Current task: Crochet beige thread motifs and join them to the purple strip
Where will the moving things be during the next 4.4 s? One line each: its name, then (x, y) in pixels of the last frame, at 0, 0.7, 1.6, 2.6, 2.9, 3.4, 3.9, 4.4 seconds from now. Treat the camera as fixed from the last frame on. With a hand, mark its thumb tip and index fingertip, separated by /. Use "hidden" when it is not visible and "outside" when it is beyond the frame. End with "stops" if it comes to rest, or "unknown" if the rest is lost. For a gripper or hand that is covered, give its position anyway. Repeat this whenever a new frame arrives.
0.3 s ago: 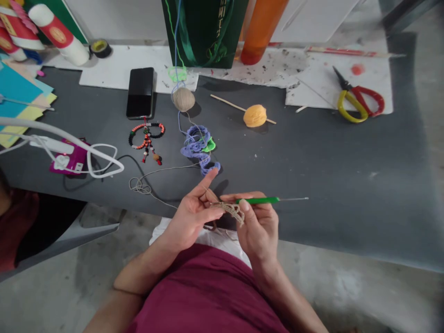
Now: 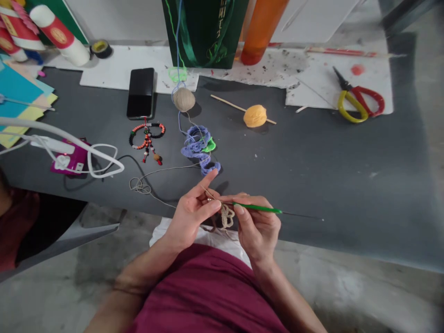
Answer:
green-handled crochet hook: (258, 207) (255, 200) (269, 207) (259, 201) (256, 201) (255, 196) (256, 197) (255, 221)
left hand: (224, 201)/(219, 171) (228, 207)/(223, 176) (229, 208)/(227, 180) (233, 210)/(222, 172) (229, 204)/(221, 172) (225, 205)/(213, 162) (227, 201)/(202, 160) (231, 204)/(214, 167)
right hand: (234, 205)/(232, 203) (237, 200)/(234, 197) (244, 205)/(244, 203) (237, 200)/(236, 199) (232, 198)/(229, 196) (236, 199)/(233, 196) (234, 198)/(231, 196) (228, 208)/(230, 206)

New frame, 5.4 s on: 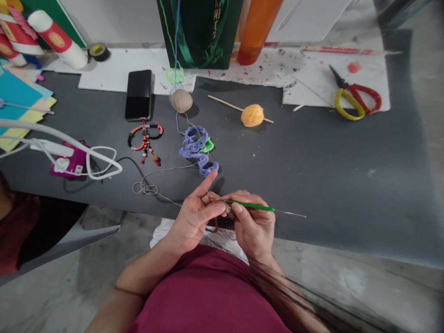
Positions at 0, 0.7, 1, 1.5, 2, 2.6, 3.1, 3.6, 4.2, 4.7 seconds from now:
green-handled crochet hook: (253, 205) (253, 204) (253, 204) (251, 202) (233, 189) (233, 192) (211, 176) (216, 181) (241, 185) (255, 183)
beige crochet motif: (228, 210) (228, 208) (228, 208) (225, 210) (214, 202) (213, 200) (201, 191) (203, 197) (216, 198) (219, 201)
left hand: (229, 206)/(219, 169) (226, 206)/(217, 171) (226, 204)/(217, 170) (224, 198)/(217, 168) (205, 191)/(188, 160) (206, 191)/(190, 162) (190, 178)/(174, 157) (190, 182)/(175, 158) (211, 193)/(197, 164) (211, 194)/(202, 166)
right hand: (232, 203)/(232, 202) (233, 201)/(236, 200) (232, 201)/(235, 200) (229, 201)/(229, 200) (221, 200)/(217, 206) (218, 199)/(217, 204) unknown

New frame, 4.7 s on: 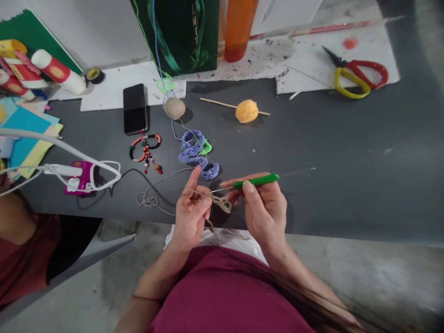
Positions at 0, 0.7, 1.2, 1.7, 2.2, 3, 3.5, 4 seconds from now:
green-handled crochet hook: (255, 181) (233, 192) (232, 193) (232, 192) (232, 192) (233, 193) (235, 195) (234, 197)
left hand: (212, 197)/(201, 170) (208, 194)/(196, 169) (209, 195)/(194, 169) (209, 193)/(195, 170) (204, 192)/(192, 171) (204, 191)/(190, 169) (188, 184)/(172, 167) (175, 181)/(157, 166)
right hand: (244, 181)/(241, 184) (211, 203)/(216, 201) (208, 202)/(214, 203) (205, 205)/(214, 201) (207, 202)/(215, 204) (209, 201)/(216, 203) (211, 205)/(221, 209) (209, 209)/(220, 211)

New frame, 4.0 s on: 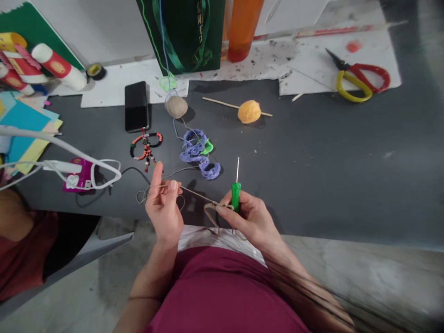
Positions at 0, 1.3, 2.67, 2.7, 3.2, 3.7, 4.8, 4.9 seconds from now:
green-handled crochet hook: (236, 197) (242, 194) (240, 198) (241, 198) (240, 194) (238, 191) (269, 185) (296, 188)
left hand: (176, 179)/(159, 165) (166, 237)/(182, 232) (136, 187)/(173, 183) (130, 193)/(176, 195) (84, 248)/(112, 269) (181, 256)/(196, 234) (214, 199)/(208, 173) (214, 200)/(209, 174)
right hand: (210, 209)/(220, 211) (225, 204)/(228, 207) (225, 210)/(231, 212) (226, 209)/(231, 212) (228, 205)/(231, 208) (224, 201)/(228, 204) (254, 183)/(246, 192) (280, 184)/(269, 191)

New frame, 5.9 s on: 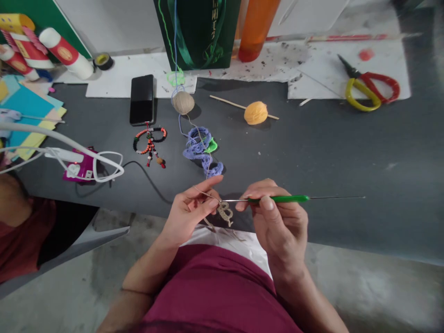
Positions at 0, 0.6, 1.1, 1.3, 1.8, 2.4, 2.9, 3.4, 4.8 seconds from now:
green-handled crochet hook: (279, 199) (279, 217) (276, 206) (276, 206) (270, 202) (264, 205) (261, 218) (250, 200) (257, 191)
beige crochet motif: (224, 212) (222, 213) (223, 215) (223, 215) (221, 216) (228, 221) (226, 228) (221, 205) (229, 204)
left hand: (221, 200)/(223, 178) (222, 202)/(221, 179) (222, 208)/(219, 177) (220, 207)/(219, 176) (219, 206)/(219, 175) (227, 213)/(223, 178) (227, 223)/(210, 165) (228, 207)/(192, 157) (224, 202)/(207, 162)
right hand: (260, 196)/(248, 198) (249, 210)/(235, 214) (254, 205)/(241, 207) (254, 204)/(242, 207) (254, 201)/(241, 205) (246, 206)/(237, 206) (237, 222)/(236, 218) (230, 202)/(227, 198) (239, 195)/(231, 191)

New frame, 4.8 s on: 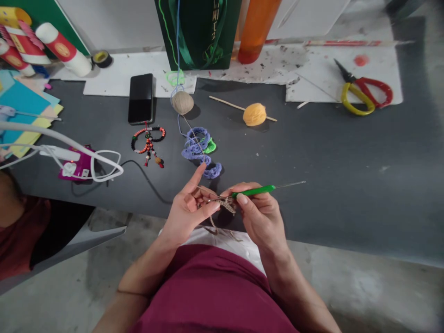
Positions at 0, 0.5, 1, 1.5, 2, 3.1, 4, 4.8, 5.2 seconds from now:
green-handled crochet hook: (255, 191) (251, 195) (255, 191) (265, 194) (259, 217) (266, 212) (257, 226) (273, 207) (257, 197)
beige crochet motif: (227, 204) (229, 205) (230, 206) (231, 207) (228, 212) (226, 210) (227, 213) (223, 215) (228, 217)
left hand: (222, 203)/(206, 162) (225, 203)/(210, 162) (221, 204)/(208, 165) (219, 204)/(205, 163) (215, 202)/(206, 166) (222, 205)/(218, 173) (228, 205)/(218, 173) (225, 209)/(223, 178) (231, 214)/(227, 180)
right hand: (237, 195)/(230, 191) (229, 197)/(225, 194) (239, 194)/(237, 192) (243, 197)/(240, 196) (235, 209)/(225, 210) (241, 208)/(240, 204) (229, 214)/(226, 211) (251, 207)/(249, 204) (245, 199)/(240, 200)

